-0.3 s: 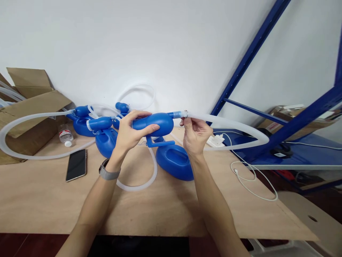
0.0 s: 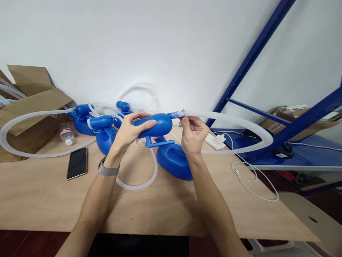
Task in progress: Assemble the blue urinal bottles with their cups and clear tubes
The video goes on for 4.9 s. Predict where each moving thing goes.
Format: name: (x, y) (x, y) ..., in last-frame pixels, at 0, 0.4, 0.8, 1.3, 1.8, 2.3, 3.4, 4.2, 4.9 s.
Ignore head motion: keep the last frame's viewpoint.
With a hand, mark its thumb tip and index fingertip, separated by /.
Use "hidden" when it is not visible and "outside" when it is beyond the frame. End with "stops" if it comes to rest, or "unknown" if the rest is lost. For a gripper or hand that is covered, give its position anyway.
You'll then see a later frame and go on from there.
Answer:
blue urinal cup with handle: (153, 126) (153, 123) (153, 123) (152, 122) (148, 123) (156, 126) (165, 143) (178, 131) (189, 118)
blue urinal bottle: (175, 162) (175, 162) (175, 162) (175, 162) (175, 162) (175, 162) (175, 162) (179, 155) (183, 137)
long clear tube: (240, 122) (240, 119) (229, 120) (227, 126) (227, 128) (237, 125) (233, 143) (242, 134) (238, 136)
metal hose clip: (183, 114) (181, 114) (180, 115) (178, 116) (176, 117) (184, 119) (179, 136) (189, 125) hidden
left hand: (157, 121)/(152, 118) (162, 124)/(153, 117) (164, 129)/(154, 116) (162, 133)/(154, 116) (159, 129)/(149, 115) (165, 132)/(156, 119) (157, 150)/(168, 134) (165, 148)/(170, 131) unknown
right hand: (184, 117)/(181, 119) (180, 117)/(178, 120) (177, 117)/(177, 121) (175, 118)/(175, 122) (181, 117)/(179, 116) (191, 115)/(185, 118) (184, 155)/(187, 152) (176, 146)/(180, 141) (189, 132)/(193, 127)

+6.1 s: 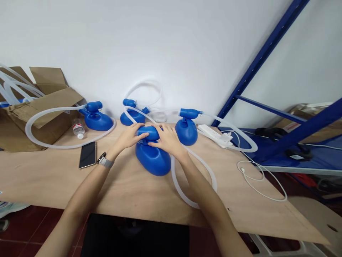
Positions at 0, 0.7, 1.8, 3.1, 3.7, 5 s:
blue urinal bottle: (154, 158) (155, 159) (156, 153) (153, 157) (162, 164) (160, 164)
blue urinal cup with handle: (148, 133) (145, 135) (156, 130) (157, 128) (145, 155) (145, 158)
long clear tube: (192, 204) (188, 204) (189, 202) (190, 213) (188, 215) (186, 215)
clear lid with strap: (137, 132) (136, 133) (128, 152) stops
white sealing ring: hidden hidden (142, 125) (128, 151) stops
left hand: (149, 134)/(146, 127) (138, 126)/(140, 133) (146, 133)/(140, 134) (136, 136)/(136, 133) (146, 140)/(144, 138) (144, 124)/(142, 127)
right hand: (149, 142)/(151, 125) (146, 142)/(150, 129) (153, 139)/(157, 122) (153, 134)/(156, 126) (151, 166)/(144, 149) (151, 169)/(144, 151)

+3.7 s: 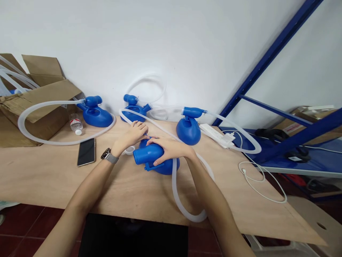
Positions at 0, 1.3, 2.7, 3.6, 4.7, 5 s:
blue urinal bottle: (165, 163) (164, 164) (165, 153) stops
blue urinal cup with handle: (148, 154) (148, 157) (150, 161) (159, 143) (151, 124) (139, 117)
long clear tube: (194, 218) (193, 219) (193, 221) (196, 215) (196, 209) (183, 199)
white sealing ring: hidden hidden hidden (131, 162) (135, 144) (135, 144)
left hand: (148, 138)/(146, 135) (146, 121)/(144, 124) (144, 129)/(135, 133) (137, 168)/(134, 157) (146, 128)/(144, 109) (136, 118)/(131, 107)
right hand: (154, 165)/(146, 147) (154, 168)/(146, 150) (158, 173)/(146, 154) (161, 154)/(157, 136) (155, 139)/(159, 116) (163, 129)/(166, 116)

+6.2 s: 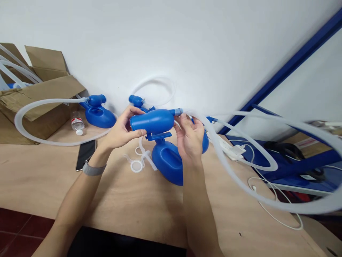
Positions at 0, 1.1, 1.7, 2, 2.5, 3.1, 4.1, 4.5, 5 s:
blue urinal cup with handle: (153, 121) (149, 123) (162, 134) (165, 141) (172, 132) (160, 135) (126, 136) (128, 138) (147, 138)
long clear tube: (297, 207) (242, 187) (258, 188) (250, 188) (258, 193) (324, 230) (297, 253) stops
left hand: (148, 133)/(142, 116) (146, 133)/(140, 120) (154, 123)/(146, 136) (159, 143)/(159, 139) (152, 137)/(169, 137) (152, 124)/(143, 135) (128, 136)/(126, 127) (131, 139)/(128, 130) (148, 139)/(143, 126)
right hand: (181, 113)/(184, 112) (189, 109)/(177, 114) (216, 117)/(200, 137) (215, 119)/(205, 137) (215, 118)/(213, 137) (230, 112)/(210, 133) (189, 127)/(182, 126) (163, 147)/(165, 140) (163, 147)/(163, 136)

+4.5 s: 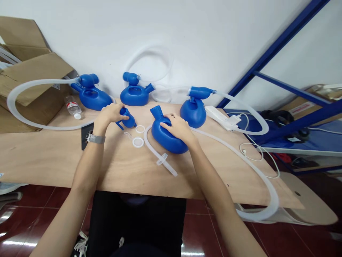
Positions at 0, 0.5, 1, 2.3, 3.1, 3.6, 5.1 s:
blue urinal cup with handle: (127, 118) (145, 113) (161, 113) (193, 108) (176, 115) (178, 114) (128, 125)
white sealing ring: (140, 129) (140, 129) (140, 129) (176, 98) (161, 104) (164, 108) hidden
left hand: (129, 118)/(125, 110) (145, 113)/(139, 101) (160, 110)/(154, 99) (180, 100)/(178, 91) (172, 102)/(171, 97) (170, 107)/(179, 85) (140, 141)/(143, 139)
right hand: (162, 122)/(163, 116) (162, 122)/(161, 112) (157, 127)/(160, 97) (186, 123)/(184, 95) (170, 127)/(166, 102) (168, 124)/(163, 105) (165, 126)/(162, 114)

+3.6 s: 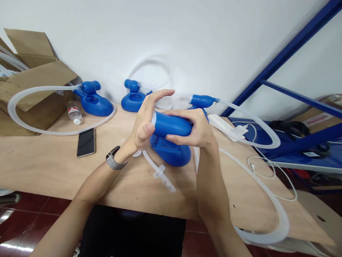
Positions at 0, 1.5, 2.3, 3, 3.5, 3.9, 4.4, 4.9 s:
blue urinal cup with handle: (172, 126) (119, 137) stops
clear lid with strap: (137, 153) (137, 153) (137, 153) (137, 153) (137, 153) (137, 153) (137, 153) (137, 137)
white sealing ring: (137, 153) (138, 151) (140, 124) (150, 120) (150, 121) (150, 122) (150, 123) (155, 121)
left hand: (158, 122)/(173, 96) (137, 150)/(141, 147) (137, 124)/(141, 120) (153, 117)/(156, 119) (152, 115)/(158, 115) (155, 119)/(159, 115) (149, 114)/(162, 114) unknown
right hand: (162, 136)/(158, 115) (163, 135)/(161, 123) (165, 137)/(163, 125) (163, 141)/(160, 130) stops

